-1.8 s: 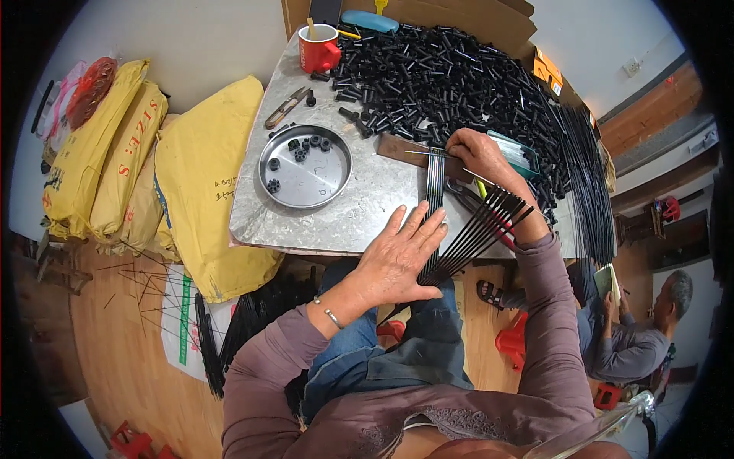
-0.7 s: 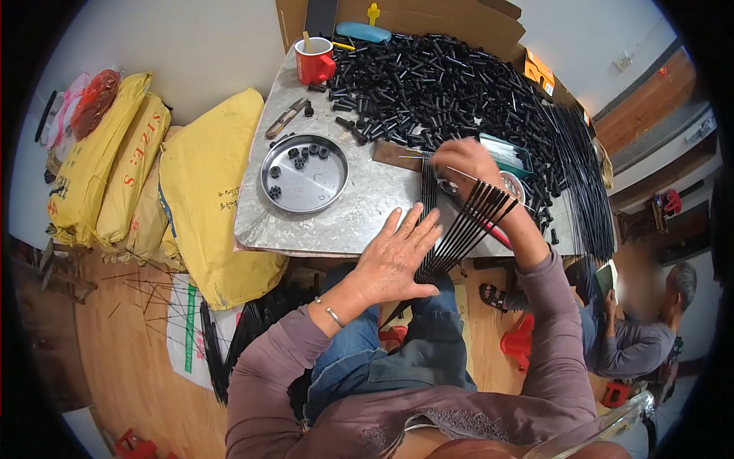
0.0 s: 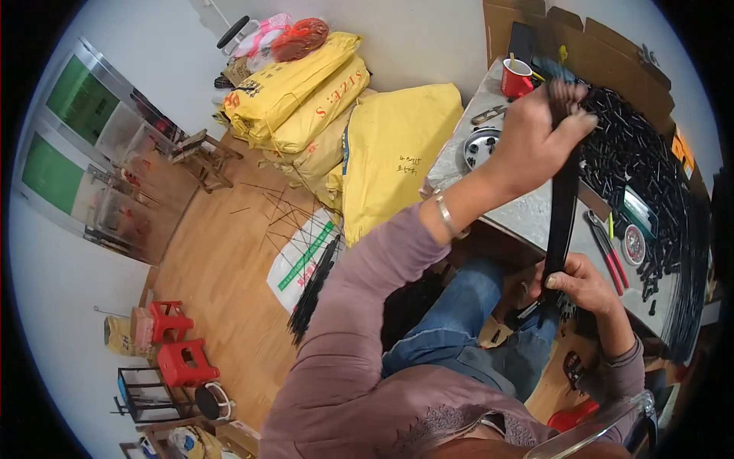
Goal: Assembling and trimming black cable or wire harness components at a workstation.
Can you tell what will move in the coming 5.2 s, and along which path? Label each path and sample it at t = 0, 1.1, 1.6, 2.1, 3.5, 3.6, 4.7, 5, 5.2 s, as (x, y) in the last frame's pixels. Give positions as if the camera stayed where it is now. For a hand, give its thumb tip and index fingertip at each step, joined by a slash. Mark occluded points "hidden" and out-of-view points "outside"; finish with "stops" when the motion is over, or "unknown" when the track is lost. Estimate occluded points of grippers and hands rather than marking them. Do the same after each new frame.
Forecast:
bundle of black ribs threaded with wire: (562, 212) (592, 240) (517, 283) (532, 308) (532, 349) (534, 349) (542, 328) (549, 330) (547, 331)
black plastic top cap: hidden hidden hidden hidden hidden hidden hidden (667, 171) (614, 128)
left hand: (588, 122)/(577, 107) (609, 243)/(606, 247) (529, 306)/(532, 306) (560, 317)/(562, 319) (560, 327)/(569, 314) (559, 326)/(570, 315) (665, 212)/(663, 210) (673, 176)/(666, 169) (625, 137)/(616, 124)
right hand: (548, 281)/(539, 279) (514, 335)/(519, 318) (466, 342)/(472, 335) (464, 369)/(464, 357) (551, 348)/(546, 335) (542, 347)/(536, 333) (545, 310)/(536, 302) (552, 310)/(540, 305) (552, 310)/(538, 305)

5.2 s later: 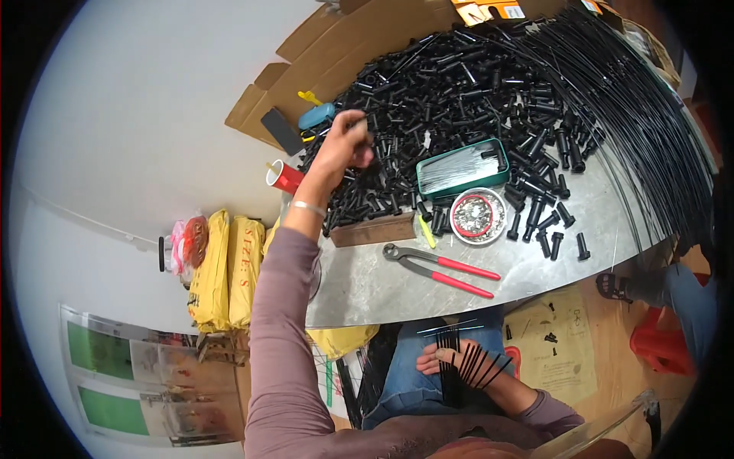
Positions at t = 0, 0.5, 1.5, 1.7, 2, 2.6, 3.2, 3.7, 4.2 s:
bundle of black ribs threaded with wire: (452, 367) (437, 368) (399, 406) (394, 411) (401, 411) (407, 405) (400, 403) stops
black plastic top cap: (360, 130) (386, 166) (352, 358) (346, 355) (351, 353) (365, 347) stops
left hand: (371, 125)/(367, 116) (394, 169)/(379, 166) (361, 361)/(372, 355) (356, 361)/(370, 354) (361, 358)/(376, 350) (378, 356)/(390, 344) (377, 353)/(387, 339) stops
right hand: (437, 351)/(426, 351) (421, 357)/(412, 354) (390, 385)/(386, 376) (385, 390)/(380, 379) (391, 389)/(388, 379) (402, 382)/(399, 372) (400, 381)/(397, 370) stops

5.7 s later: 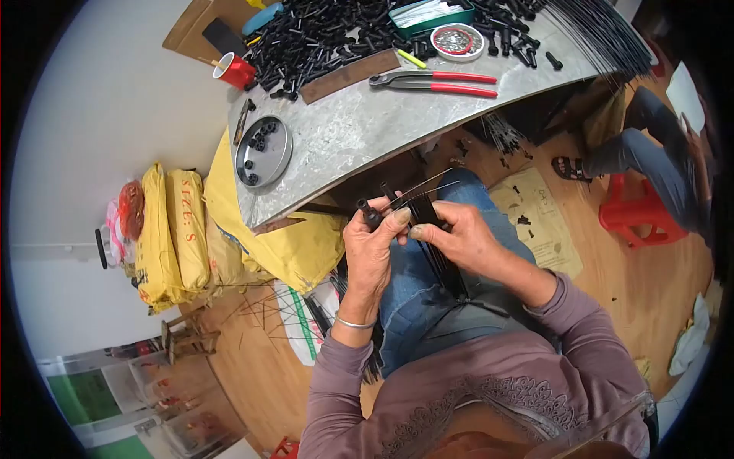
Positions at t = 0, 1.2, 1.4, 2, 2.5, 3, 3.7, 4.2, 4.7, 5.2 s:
black plastic top cap: (369, 213) (372, 216) (380, 221) (361, 179) (394, 172) (388, 177) (397, 176) (391, 181) (393, 177) (388, 181)
left hand: (406, 211)/(400, 196) (402, 220)/(397, 199) (409, 218)/(403, 205) (332, 159)/(380, 157) (394, 165)/(402, 153) (392, 172)/(396, 153) (390, 172)/(400, 154) (382, 178)/(397, 161) (398, 199)/(400, 181) (410, 212)/(404, 194)
right hand: (417, 227)/(412, 225) (414, 237)/(421, 247) (417, 233)/(413, 222) (409, 226)/(402, 206) (417, 220)/(413, 211) (412, 223)/(410, 210) (416, 217)/(415, 211) (416, 220)/(409, 211) stops

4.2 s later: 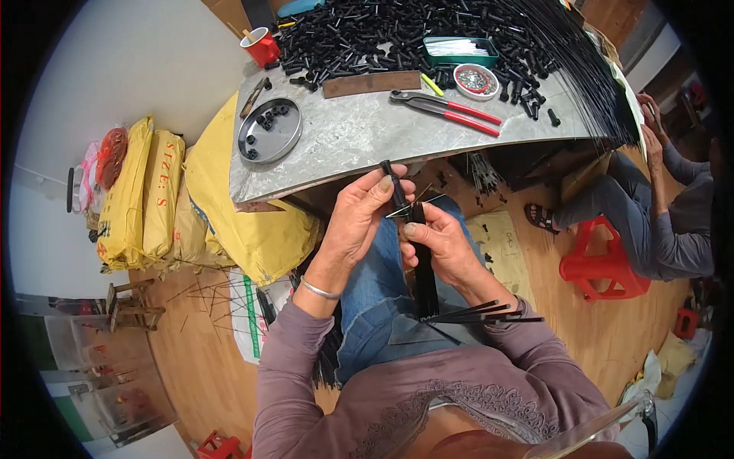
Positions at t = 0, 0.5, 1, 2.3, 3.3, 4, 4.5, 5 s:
black plastic top cap: (393, 186) (396, 183) (391, 186) (394, 187) (397, 186) (399, 194) (401, 182) (413, 167)
left hand: (388, 181)/(402, 170) (399, 203)/(400, 189) (406, 217)/(401, 201) (402, 223)/(401, 199) (398, 225)/(403, 198) (409, 235)/(409, 207) (395, 212)/(396, 184) (414, 200)/(401, 178)
right hand: (408, 226)/(401, 218) (409, 223)/(401, 215) (409, 229)/(400, 214) (408, 233)/(398, 239) (413, 243)/(416, 250) (415, 241)/(400, 233) (415, 230)/(404, 227) (411, 212)/(405, 192)

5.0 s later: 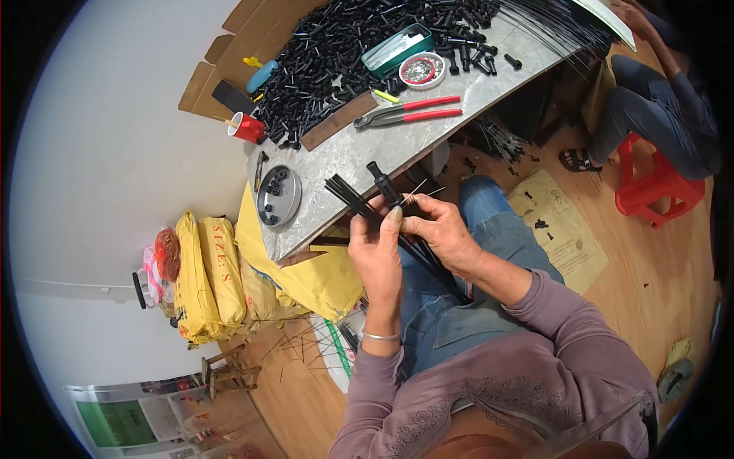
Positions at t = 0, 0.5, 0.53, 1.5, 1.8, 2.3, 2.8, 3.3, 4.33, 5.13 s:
black plastic top cap: (384, 185) (387, 182) (386, 182) (387, 189) (383, 193) (379, 193) (378, 197) (369, 194) (375, 203) (376, 200)
left hand: (395, 213)/(380, 198) (398, 209)/(390, 195) (398, 209)/(391, 196) (399, 219)/(389, 204) (397, 219)/(388, 204) (394, 221)/(385, 206) (391, 223)/(384, 212) (383, 223)/(377, 210) (389, 224)/(384, 208) (375, 222)/(391, 209)
right hand: (402, 224)/(392, 207) (404, 223)/(405, 202) (404, 223)/(407, 203) (404, 235)/(429, 233) (402, 241)/(433, 238) (403, 237)/(424, 238) (400, 235)/(414, 239) (395, 236)/(414, 238) (394, 235)/(413, 239) (393, 245)/(403, 229)

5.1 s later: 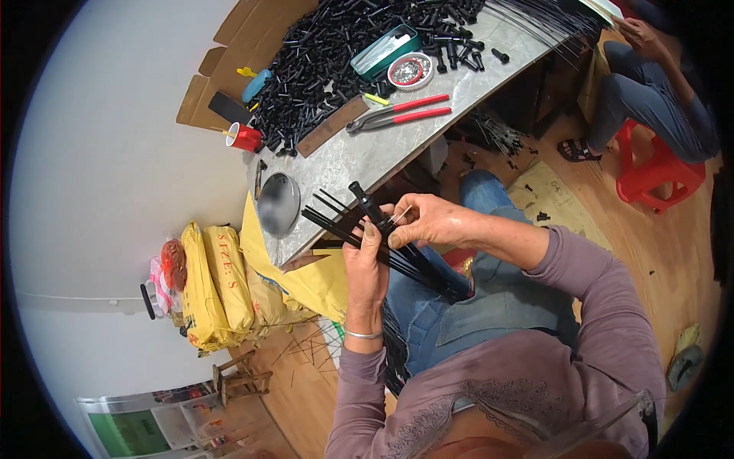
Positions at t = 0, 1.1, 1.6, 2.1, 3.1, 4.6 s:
bundle of black ribs threaded with wire: (415, 262) (407, 260) (409, 263) (399, 265) stops
black plastic top cap: (367, 203) (355, 199) (355, 201) (356, 207) (349, 205) (352, 218)
red-handled pincers: (398, 115) (398, 115) (398, 115) (390, 113) (425, 205) (441, 239)
left hand: (366, 225)/(382, 211) (357, 215)/(380, 207) (358, 218)/(382, 209) (359, 226)/(386, 217) (353, 223)/(380, 216) (351, 243)/(389, 235)
right hand: (386, 246)/(397, 230) (391, 214)/(395, 217) (394, 206)/(397, 222) (401, 123)/(405, 104) (466, 192)/(455, 184) (477, 263)/(467, 244)

